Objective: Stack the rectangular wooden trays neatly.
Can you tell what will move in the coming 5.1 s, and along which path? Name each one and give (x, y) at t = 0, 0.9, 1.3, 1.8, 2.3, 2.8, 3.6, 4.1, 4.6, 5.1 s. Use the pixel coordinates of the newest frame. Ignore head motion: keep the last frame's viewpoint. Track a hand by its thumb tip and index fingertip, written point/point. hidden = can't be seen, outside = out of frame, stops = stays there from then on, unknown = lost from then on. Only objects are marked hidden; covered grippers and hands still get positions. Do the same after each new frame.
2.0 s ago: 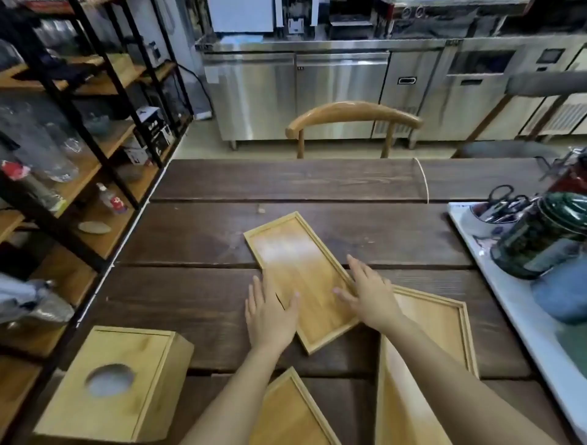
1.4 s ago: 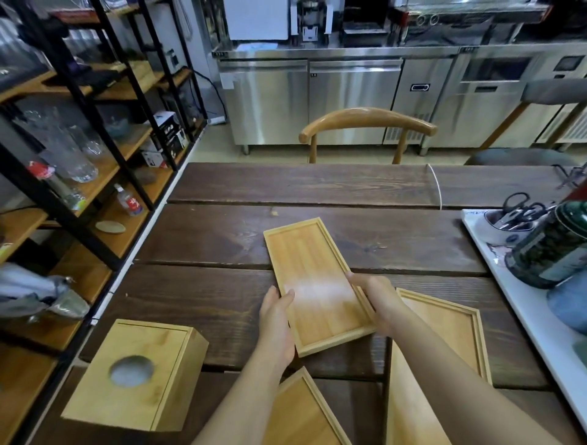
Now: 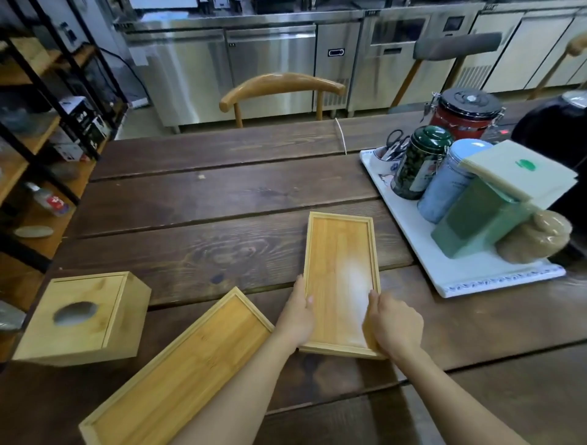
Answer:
rectangular wooden tray: (341, 280) (330, 304) (330, 304) (330, 304) (330, 304) (330, 304) hidden hidden hidden hidden
rectangular wooden tray: (183, 378) (183, 378) (178, 398) (183, 403) (157, 346) (353, 228) (346, 272) (344, 276) stops
left hand: (311, 294)/(305, 271) (185, 329)/(173, 308) (136, 421)/(84, 421) (97, 421)/(89, 406) (66, 290)/(51, 248) (296, 273)/(265, 244) (312, 293)/(318, 276) (309, 297)/(313, 277) (335, 357)/(323, 315) (317, 348)/(312, 341)
right hand: (375, 287)/(382, 302) (249, 303)/(256, 277) (227, 324)/(243, 290) (248, 305)/(263, 297) (267, 279)/(268, 251) (406, 262)/(402, 296) (381, 295)/(382, 313) (378, 303)/(378, 310) (365, 360)/(369, 319) (373, 360)/(376, 334)

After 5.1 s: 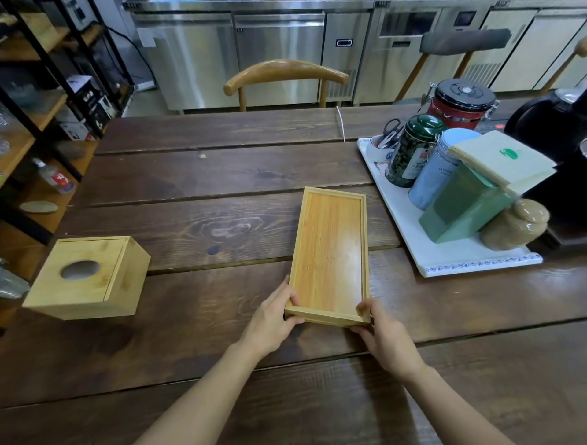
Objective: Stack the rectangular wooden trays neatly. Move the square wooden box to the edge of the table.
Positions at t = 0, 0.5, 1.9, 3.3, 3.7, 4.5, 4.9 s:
rectangular wooden tray: (329, 252) (330, 253) (354, 220) (364, 212) (346, 195) stops
square wooden tissue box: (88, 276) (88, 276) (88, 276) (88, 276) (88, 276) (107, 276) (110, 277)
left hand: (302, 316)/(296, 307) (303, 316)/(298, 308) (331, 228)/(326, 217) (351, 216)/(336, 203) (301, 212)/(287, 197) (56, 288)/(23, 275) (59, 290)/(46, 283)
right hand: (353, 328)/(357, 304) (354, 328)/(358, 307) (389, 237)/(384, 238) (405, 218)/(399, 225) (365, 206)/(379, 199) (98, 260)/(116, 232) (88, 268)/(123, 239)

